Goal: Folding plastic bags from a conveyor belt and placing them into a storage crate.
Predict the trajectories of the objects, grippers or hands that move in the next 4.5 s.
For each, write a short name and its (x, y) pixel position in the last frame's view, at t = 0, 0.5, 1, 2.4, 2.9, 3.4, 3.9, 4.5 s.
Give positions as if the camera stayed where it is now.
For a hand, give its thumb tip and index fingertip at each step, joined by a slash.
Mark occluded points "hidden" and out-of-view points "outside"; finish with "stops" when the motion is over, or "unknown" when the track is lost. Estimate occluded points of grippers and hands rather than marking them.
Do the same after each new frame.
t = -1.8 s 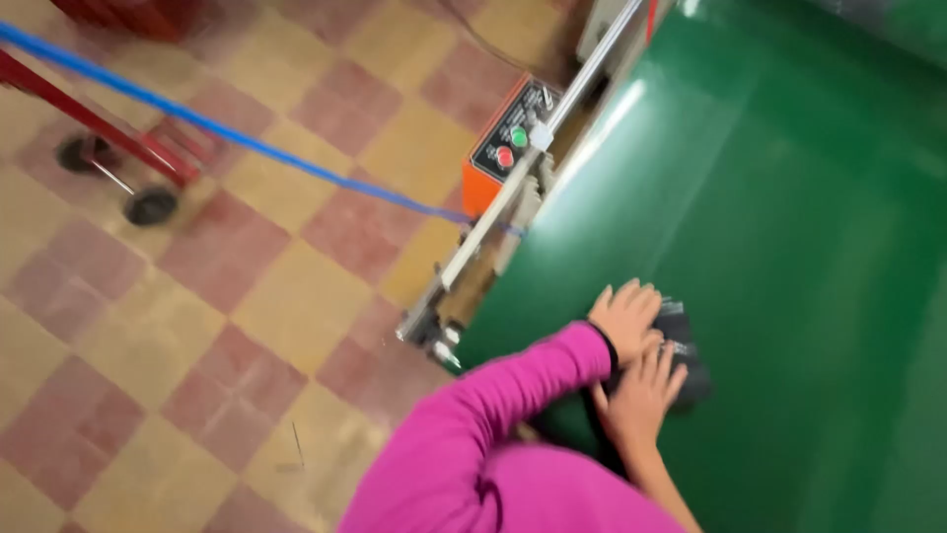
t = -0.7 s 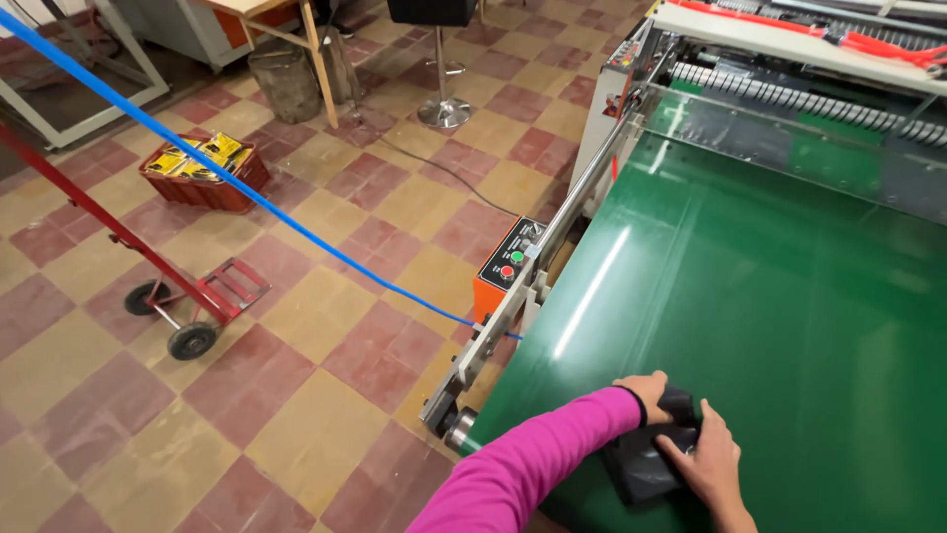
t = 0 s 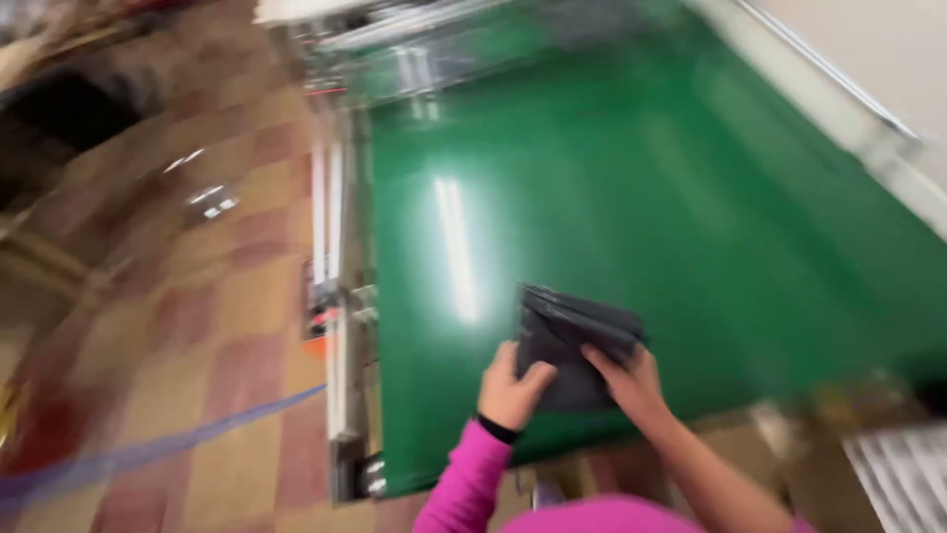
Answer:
folded black plastic bag: (577, 348) outside outside outside outside outside stops
left hand: (548, 366)/(528, 344) outside outside outside outside outside outside outside
right hand: (590, 349)/(592, 332) outside outside outside outside outside outside outside

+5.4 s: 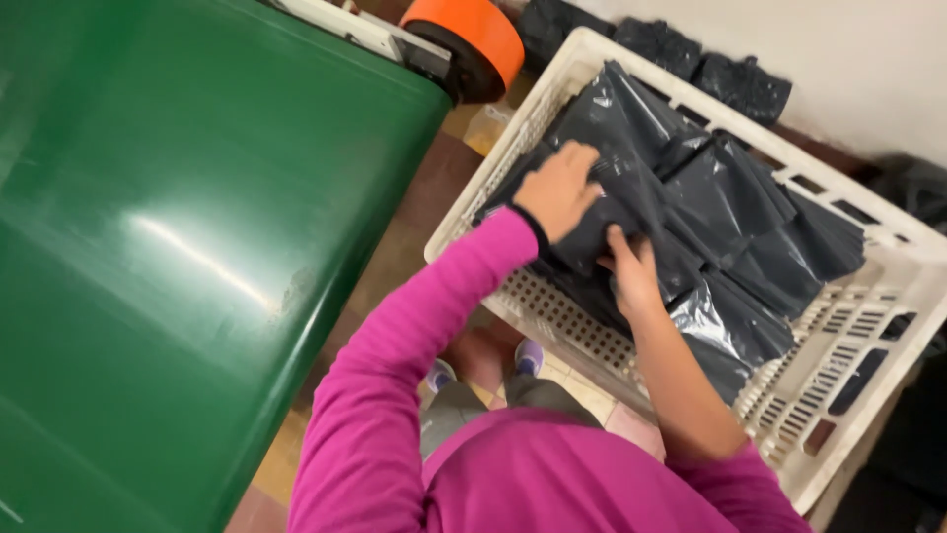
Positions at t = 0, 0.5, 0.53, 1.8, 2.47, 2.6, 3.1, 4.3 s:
stack of folded black bags: (599, 204) (614, 182) (614, 184) (566, 186) (561, 230) (568, 227) (562, 231) (540, 269)
left hand: (593, 183)/(587, 150) (595, 156)/(594, 121) (597, 161)/(597, 126) (558, 128)/(546, 119) (538, 195)/(533, 170) (537, 195)/(531, 164) (558, 195)/(527, 177) (504, 298)/(474, 293)
right hand: (614, 228)/(621, 218) (630, 195)/(630, 188) (632, 198)/(630, 190) (586, 188)/(588, 178) (581, 241)/(597, 224) (579, 244)/(600, 228) (582, 245)/(601, 225) (552, 240)/(539, 225)

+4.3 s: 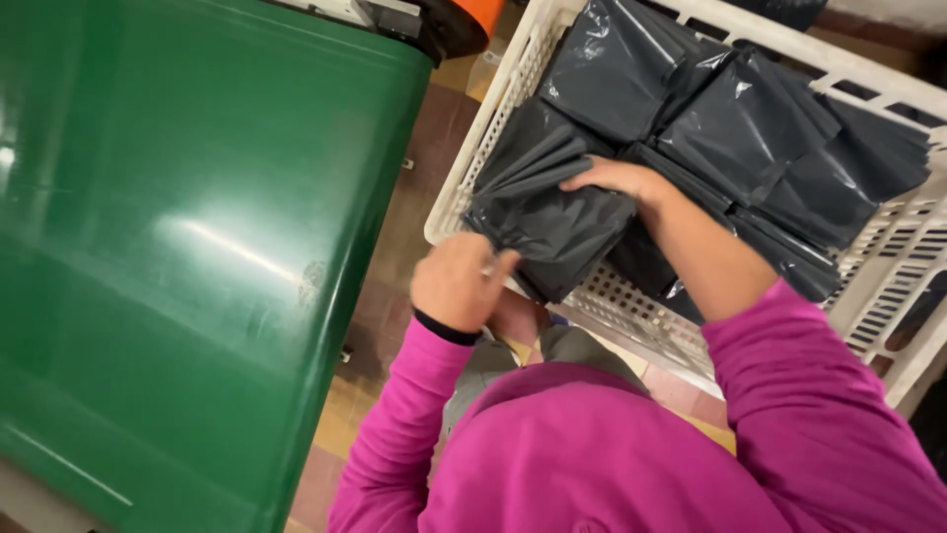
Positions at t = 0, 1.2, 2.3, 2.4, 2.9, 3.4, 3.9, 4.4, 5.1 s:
stack of folded black bags: (555, 215) (484, 209) (556, 172) stops
stack of folded black bags: (645, 252) (645, 252) (740, 157) (740, 159) (735, 163) (721, 171) (725, 174) (727, 183) (850, 259)
left hand: (519, 255)/(485, 254) (544, 279)/(515, 246) (670, 150)/(657, 131) (669, 152)/(655, 139) (676, 154)/(666, 144) (668, 147)/(645, 128) (700, 146)/(664, 117) (716, 161)/(675, 110) (851, 219)/(825, 167)
right hand: (565, 180)/(549, 165) (506, 213)/(494, 162) (740, 202)/(768, 183) (738, 201)/(767, 181) (738, 207)/(760, 197) (738, 196)/(756, 201) (741, 196)/(757, 204) (733, 200)/(752, 207) (864, 290)/(859, 263)

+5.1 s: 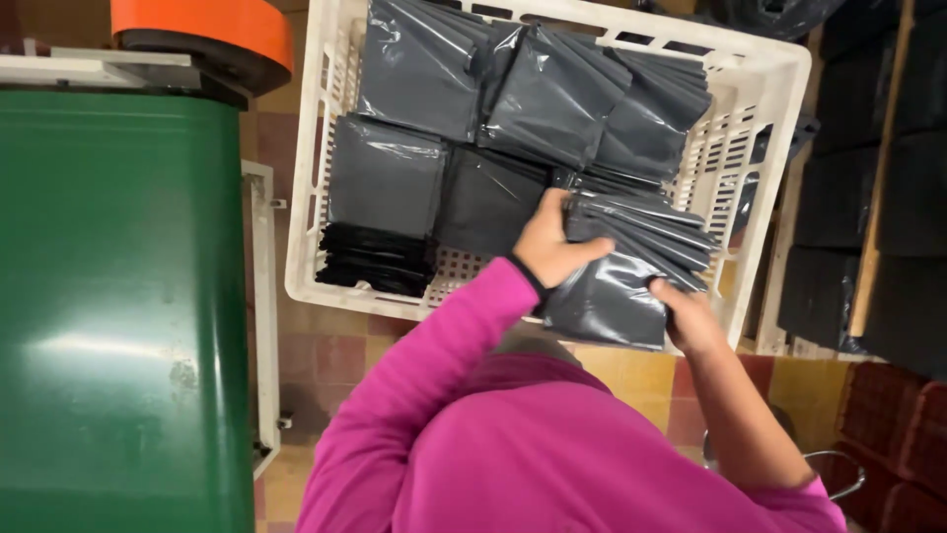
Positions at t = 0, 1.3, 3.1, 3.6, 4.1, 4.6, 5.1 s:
stack of folded black bags: (624, 272) (681, 283) hidden hidden hidden (614, 376) (503, 353)
left hand: (608, 244)/(583, 201) (580, 258)/(568, 248) (345, 473)/(315, 460) (343, 475)/(310, 470) (350, 393)/(315, 400) (550, 458)/(507, 412) (471, 473)/(490, 470)
right hand: (652, 289)/(648, 263) (712, 297)/(730, 267) unknown

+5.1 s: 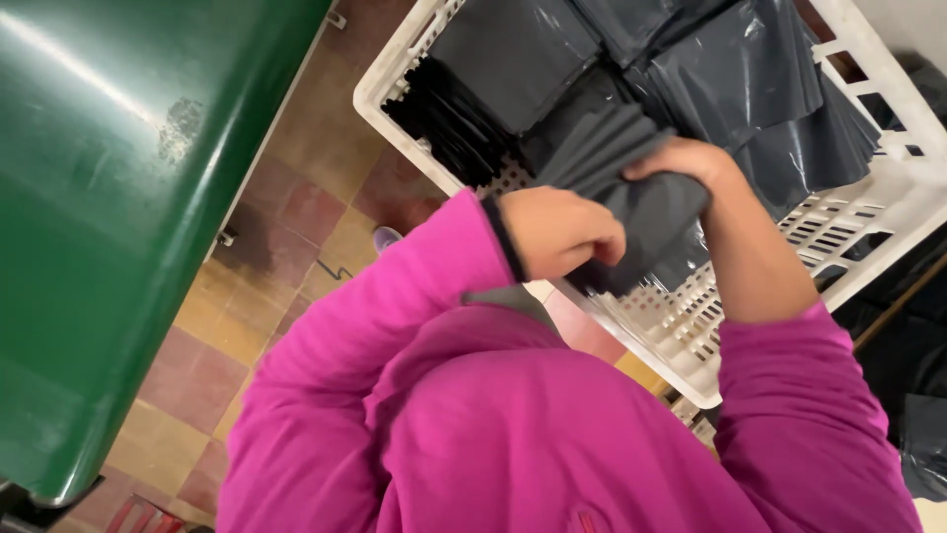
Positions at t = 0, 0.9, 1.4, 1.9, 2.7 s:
stack of folded black bags: (621, 192) (579, 194) (573, 180) (580, 166) (602, 171)
left hand: (591, 249)/(609, 257) (589, 255)/(563, 237) (591, 257)/(599, 251) (599, 238)/(579, 216) (582, 199)/(603, 117)
right hand: (629, 177)/(618, 165) (577, 200)/(565, 128) (565, 199)/(586, 113) (568, 188)/(592, 104) (583, 224)/(637, 128)

